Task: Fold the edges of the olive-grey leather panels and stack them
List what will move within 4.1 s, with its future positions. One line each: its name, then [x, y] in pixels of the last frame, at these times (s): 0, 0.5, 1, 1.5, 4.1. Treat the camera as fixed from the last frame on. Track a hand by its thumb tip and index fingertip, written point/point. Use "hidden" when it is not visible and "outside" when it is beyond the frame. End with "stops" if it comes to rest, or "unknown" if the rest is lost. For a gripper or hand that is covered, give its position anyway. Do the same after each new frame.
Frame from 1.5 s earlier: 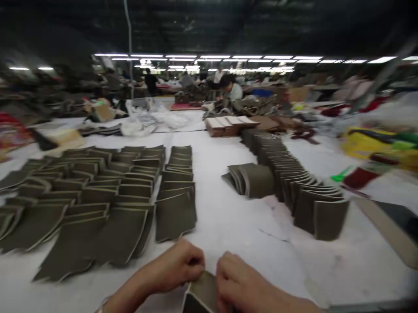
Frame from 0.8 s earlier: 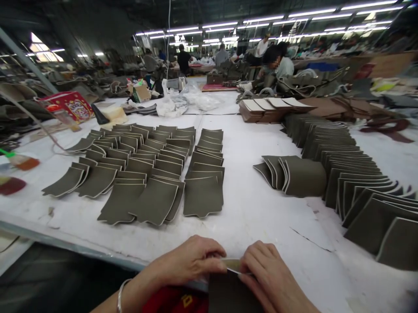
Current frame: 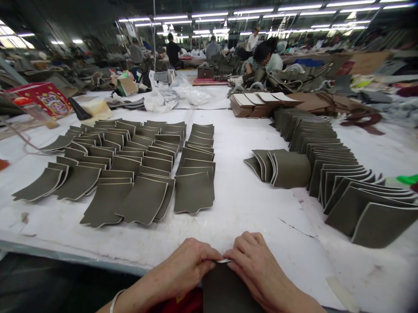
olive-grey leather panel: [225, 291] [229, 290] [233, 291] [235, 294] [287, 170]
olive-grey leather panel: [193, 192] [193, 192] [193, 192] [193, 192] [218, 237]
left hand: [210, 268]/[213, 281] [217, 271]/[225, 275] [220, 274]/[228, 272] [226, 271]/[225, 280] [213, 247]/[217, 236]
right hand: [231, 258]/[225, 262] [235, 261]/[226, 259] [230, 267]/[233, 268] [246, 268]/[253, 279] [226, 227]/[226, 226]

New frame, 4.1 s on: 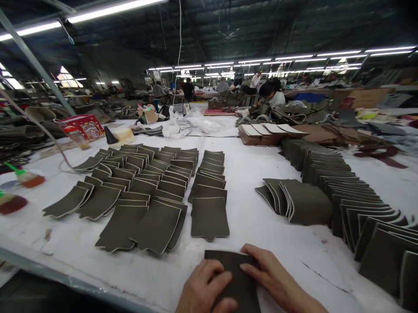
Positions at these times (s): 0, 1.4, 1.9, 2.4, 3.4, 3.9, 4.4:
olive-grey leather panel: [232, 278] outside [228, 301] outside outside outside outside
left hand: [228, 290]/[231, 276] [224, 304]/[223, 303] [229, 301]/[219, 302] [230, 290]/[225, 305] [227, 310]/outside [232, 311]/outside [230, 309]/outside

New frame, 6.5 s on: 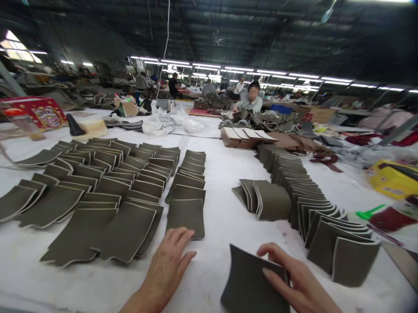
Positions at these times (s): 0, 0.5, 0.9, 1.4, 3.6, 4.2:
olive-grey leather panel: [255, 283] [276, 204] stops
olive-grey leather panel: [185, 217] [192, 228] [200, 271] [192, 302] outside outside
left hand: [191, 252]/[195, 239] [188, 247]/[197, 235] [199, 293]/[206, 284] [186, 270]/[190, 276] outside outside
right hand: [267, 268]/[263, 267] [270, 190]/[272, 188] [215, 248]/[213, 241] [207, 274]/[212, 274] outside outside

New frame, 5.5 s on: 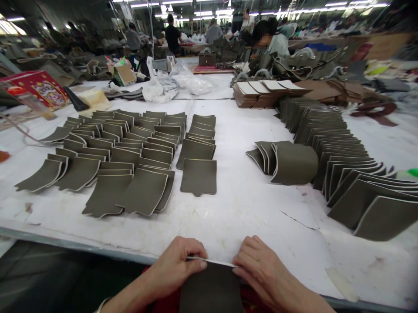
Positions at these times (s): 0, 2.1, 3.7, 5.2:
olive-grey leather panel: [210, 288] [304, 164] [279, 124] hidden
stack of curled olive-grey leather panels: [283, 162] [295, 158] [276, 120] [245, 108]
left hand: [203, 267]/[205, 271] [271, 145]/[270, 148] [273, 136]/[254, 122] unknown
right hand: [235, 265]/[241, 278] [302, 169]/[310, 158] [287, 125]/[291, 119] [211, 116]/[212, 121]

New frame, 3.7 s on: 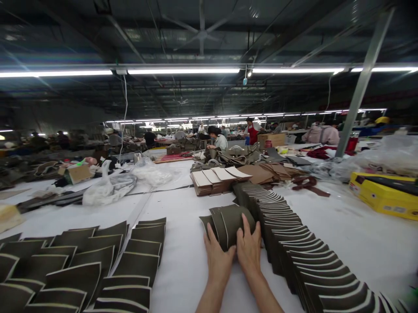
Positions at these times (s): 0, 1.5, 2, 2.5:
olive-grey leather panel: [235, 224] hidden [221, 224] [221, 224]
stack of curled olive-grey leather panels: [228, 225] [191, 215] stops
row of overlapping olive-grey leather panels: [136, 270] [139, 263] [113, 304] outside
right hand: [242, 228]/[245, 216] [155, 226]/[158, 230] [135, 258]/[140, 261] outside/[143, 308]

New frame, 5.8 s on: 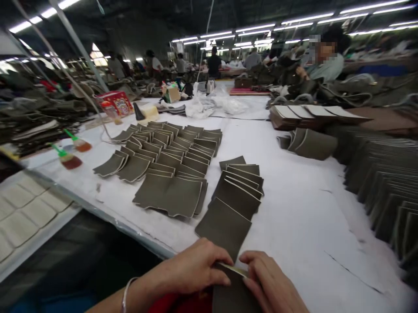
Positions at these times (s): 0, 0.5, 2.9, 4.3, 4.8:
olive-grey leather panel: [232, 293] [238, 297] [326, 209] [335, 223] [335, 223]
olive-grey leather panel: [223, 227] [223, 227] [232, 234] [240, 273] [240, 280]
left hand: [232, 287]/[236, 276] [229, 281]/[236, 286] [221, 217]/[222, 194] [235, 256]/[235, 259] [236, 261]/[233, 263]
right hand: [251, 276]/[250, 282] [250, 275]/[253, 290] [323, 226]/[323, 217] [245, 257]/[241, 263] [242, 258]/[241, 268]

